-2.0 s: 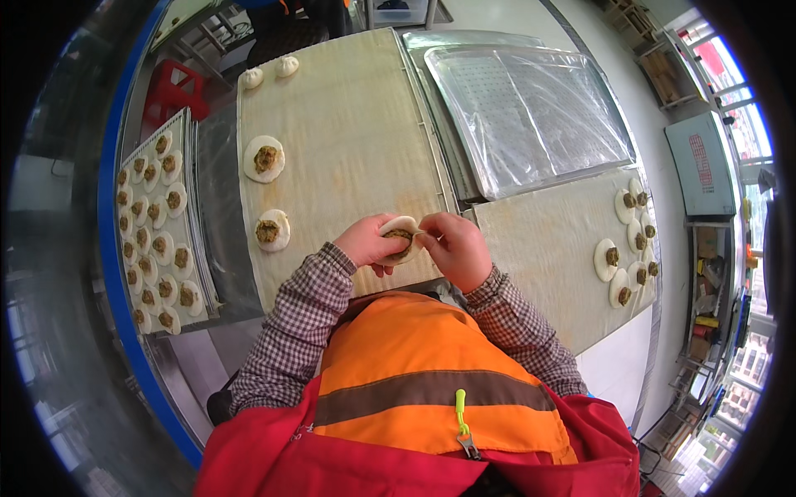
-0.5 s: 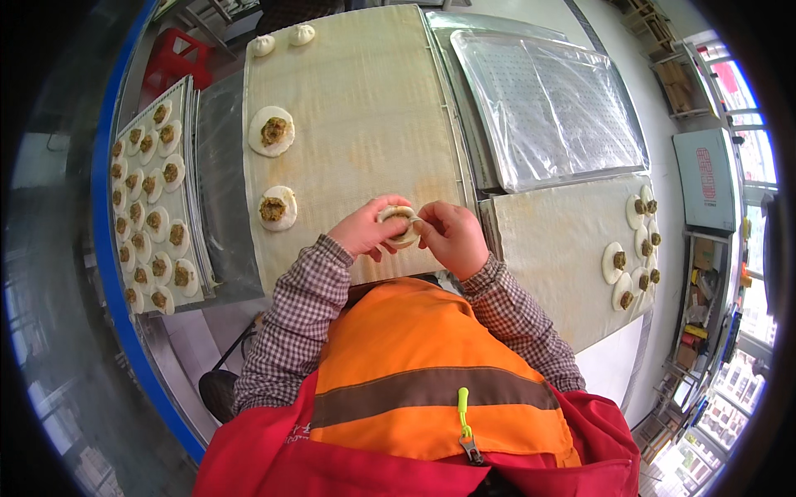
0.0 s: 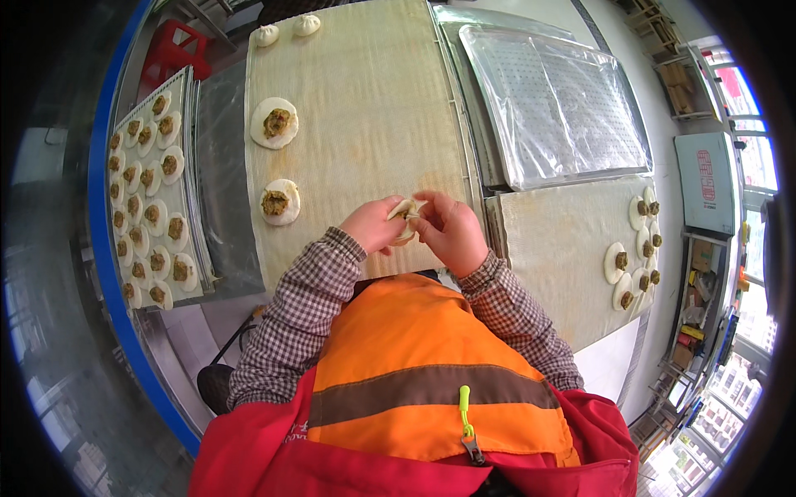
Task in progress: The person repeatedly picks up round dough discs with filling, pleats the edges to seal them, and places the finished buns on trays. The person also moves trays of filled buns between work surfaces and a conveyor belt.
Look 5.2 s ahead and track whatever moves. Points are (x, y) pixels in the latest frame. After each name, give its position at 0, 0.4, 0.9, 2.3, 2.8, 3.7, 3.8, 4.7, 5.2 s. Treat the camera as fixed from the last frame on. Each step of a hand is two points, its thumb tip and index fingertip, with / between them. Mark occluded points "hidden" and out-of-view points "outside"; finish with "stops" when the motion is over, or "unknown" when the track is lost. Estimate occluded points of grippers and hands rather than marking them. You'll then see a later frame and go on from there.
pleated filled bun: (404, 220) (400, 214) (380, 209) (367, 221) (368, 225) (385, 215) (390, 211) (562, 266) (527, 245)
left hand: (402, 220)/(406, 209) (394, 209)/(405, 197) (358, 180)/(389, 189) (344, 206)/(383, 208) (343, 192)/(379, 197) (365, 178)/(401, 197) (372, 172)/(406, 194) (566, 224)/(570, 258) (514, 190)/(535, 228)
right hand: (415, 222)/(418, 213) (408, 216)/(410, 208) (396, 209)/(400, 197) (388, 227)/(390, 214) (383, 226)/(388, 217) (398, 227)/(399, 219) (412, 228)/(412, 216) (622, 271)/(620, 268) (539, 261)/(547, 249)

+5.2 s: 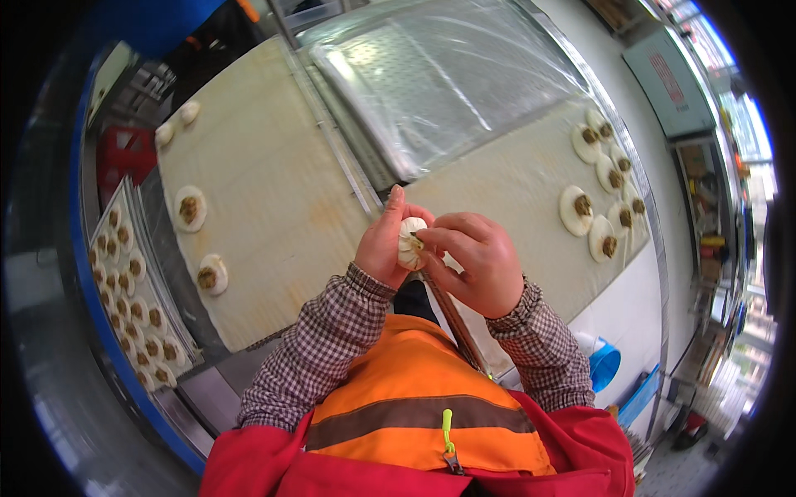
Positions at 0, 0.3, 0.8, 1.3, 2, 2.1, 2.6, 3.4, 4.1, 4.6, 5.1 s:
pleated filled bun: (412, 244) (301, 236) (182, 158) (166, 172) stops
dough wrapper with filling: (576, 210) (576, 210) (576, 210) (576, 210) (576, 210) (576, 210) (569, 217) (454, 240) (300, 241) (280, 249) (258, 258)
tray of filled dough discs: (134, 296) (134, 296) (134, 296) (134, 296) (134, 296) (134, 296) (134, 296) (134, 296) (134, 296) (134, 296) (139, 311)
left hand: (387, 188)/(428, 218) (258, 198)/(308, 190) (156, 273)/(177, 263) (166, 268)/(183, 260) (358, 221)/(365, 216) (473, 208)/(472, 199) (565, 218)/(563, 196) (469, 236)/(472, 215) (299, 245)/(295, 230) (157, 378)/(159, 375) (154, 376)/(153, 373)
right hand: (429, 257)/(428, 241) (303, 264)/(287, 208) (182, 173)/(181, 148) (178, 178)/(166, 142) (531, 236)/(534, 226) (576, 245)/(575, 238) (595, 240)/(595, 232) (481, 223)/(482, 213) (309, 224)/(312, 225) (223, 271)/(220, 267) (200, 330)/(204, 327)

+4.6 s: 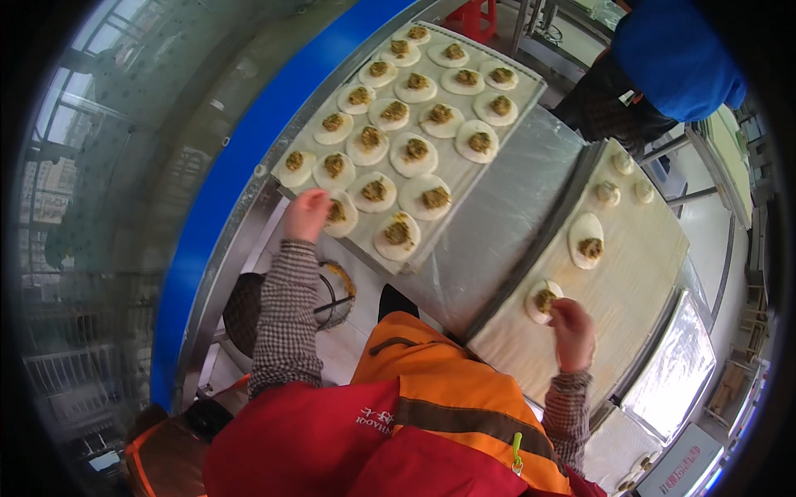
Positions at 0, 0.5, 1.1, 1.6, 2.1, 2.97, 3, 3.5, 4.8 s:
tray of filled dough discs: (400, 139) (402, 144) (397, 161) (418, 137) (599, 261) (671, 368) (671, 368) (665, 361) (680, 361)
left hand: (326, 199)/(327, 197) (287, 159)/(288, 155) (285, 152)/(295, 162) (305, 151)/(306, 156) (451, 154)/(442, 163) (663, 256)/(649, 244) (666, 256)/(652, 243) (663, 230)/(650, 223) (590, 357)/(589, 349)
right hand: (553, 313)/(554, 306) (434, 256)/(437, 259) (444, 231)/(445, 231) (470, 245)/(460, 240) (574, 386)/(570, 370) (619, 431)/(618, 421) (618, 431)/(617, 420) (625, 410)/(624, 400) (592, 369)/(593, 364)

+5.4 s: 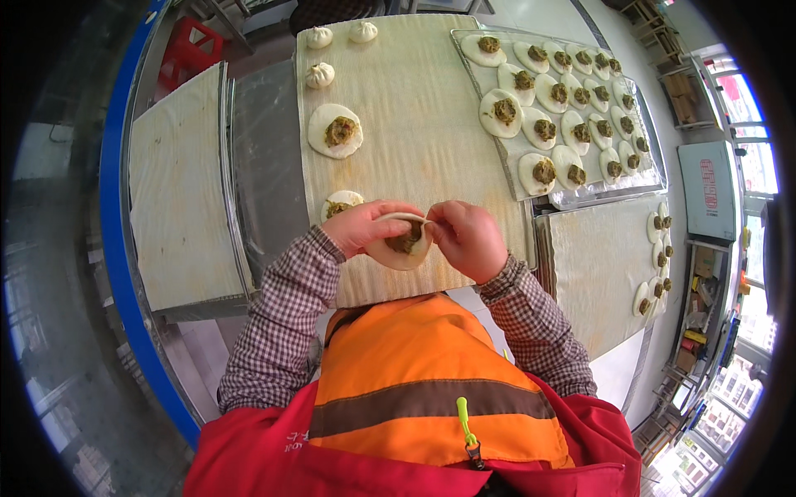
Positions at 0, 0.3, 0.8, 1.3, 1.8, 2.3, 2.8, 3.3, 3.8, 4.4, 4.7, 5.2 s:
dough wrapper with filling: (400, 241) (399, 245) (408, 243) (407, 245) (416, 251) (419, 250) (421, 235) (401, 227) hidden hidden hidden hidden
dough disc with filling: hidden hidden (127, 62) (127, 62) (127, 62) (127, 62) (127, 62) (127, 62) (127, 62) (135, 356) (123, 376) (168, 410)
dough disc with filling: hidden hidden hidden (105, 120) (105, 120) (105, 120) (105, 120) (105, 120) (105, 120) (105, 120) (118, 322) (128, 361)
left hand: (408, 221)/(419, 215) (413, 235)/(417, 228) (415, 240)/(420, 228) (422, 241)/(425, 233) (422, 257)/(431, 247) (421, 253)/(426, 247) (428, 238)/(434, 231) (383, 209)/(411, 222) (440, 190)/(443, 203) (148, 346)/(137, 350) (153, 361)/(149, 361) (195, 418)/(194, 417)
right hand: (429, 227)/(431, 217) (425, 234)/(427, 224) (431, 238)/(432, 231) (431, 243)/(434, 238) (435, 248)/(438, 239) (432, 248)/(436, 241) (440, 239)/(445, 235) (420, 230)/(421, 226) (458, 212)/(456, 212) (167, 239)/(155, 233) (126, 293)/(121, 293) (151, 358)/(152, 348)

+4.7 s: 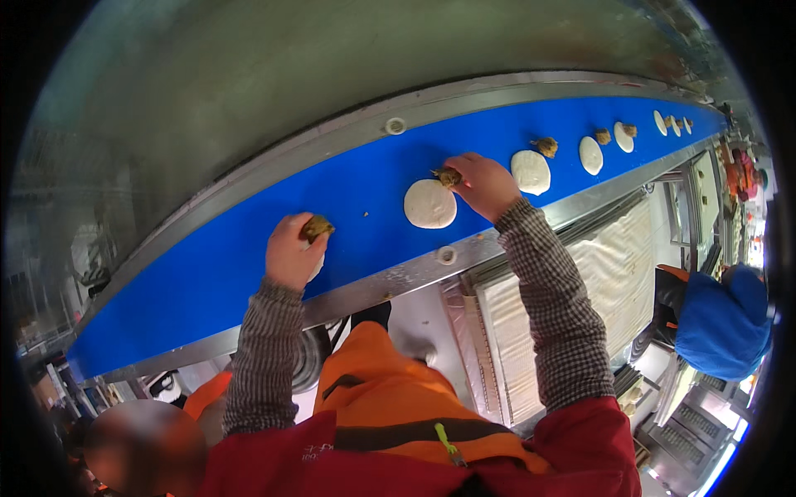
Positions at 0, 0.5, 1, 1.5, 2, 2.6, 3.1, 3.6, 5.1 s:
dough disc with filling: (313, 248) (232, 283) (339, 303) (517, 321) stops
dough disc with filling: (430, 203) (338, 230) (565, 280) (567, 288) (568, 295) stops
dough disc with filling: (591, 154) (591, 154) (591, 154) (591, 154) (291, 263) (464, 272) (563, 276) hidden hidden
dough disc with filling: (624, 137) (624, 137) (624, 137) (624, 137) (391, 209) (506, 228) (619, 268) stops
dough disc with filling: (675, 125) (675, 125) (675, 125) (675, 125) (675, 125) (675, 125) (675, 125) (373, 198) (440, 271)
dough disc with filling: (688, 125) (688, 125) (688, 125) (688, 125) (688, 125) (688, 125) (688, 125) (498, 150) (578, 247)
left hand: (322, 238)/(311, 217) (224, 295)/(216, 279) (312, 312)/(311, 283) (422, 200)/(416, 171) (279, 261)/(262, 240) (221, 283)/(207, 268) (598, 272)/(601, 251) (391, 190)/(386, 160) (430, 284)/(427, 259)
right hand: (455, 186)/(448, 164) (339, 252)/(354, 242) (568, 285)/(577, 260) (515, 180)/(514, 147) (388, 207)/(397, 175) (537, 246)/(538, 205) (628, 253)/(638, 236) (532, 148)/(525, 126) (585, 263)/(591, 240)

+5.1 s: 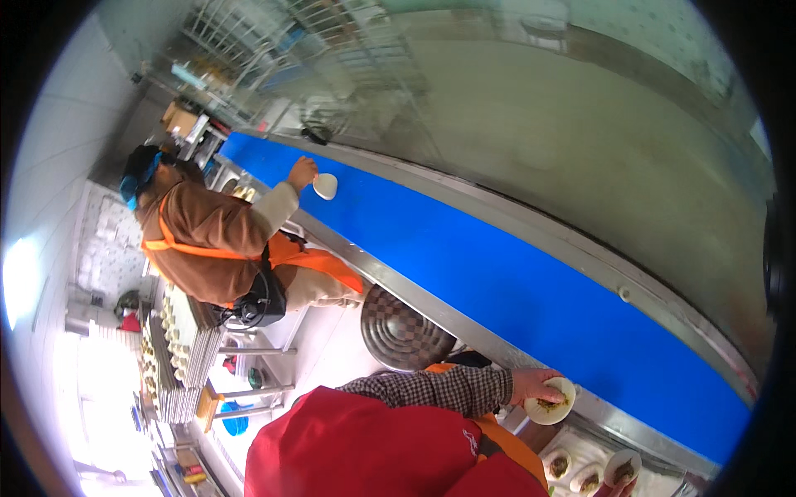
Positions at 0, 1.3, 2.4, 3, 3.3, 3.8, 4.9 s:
dough disc with filling: (550, 400) hidden (548, 447) (615, 453) (615, 449) (625, 439) (618, 476)
dough disc with filling: (622, 468) (576, 491) (645, 482) (647, 491) stops
left hand: (561, 400)/(568, 386) (554, 397)/(562, 390) (541, 428)/(551, 421) (623, 468)/(629, 459) (625, 464)/(630, 456) (638, 453)/(642, 446) outside
right hand: (620, 476)/(635, 468) (575, 489)/(584, 484) (645, 484)/(646, 483) outside (649, 482)/(658, 475) outside outside

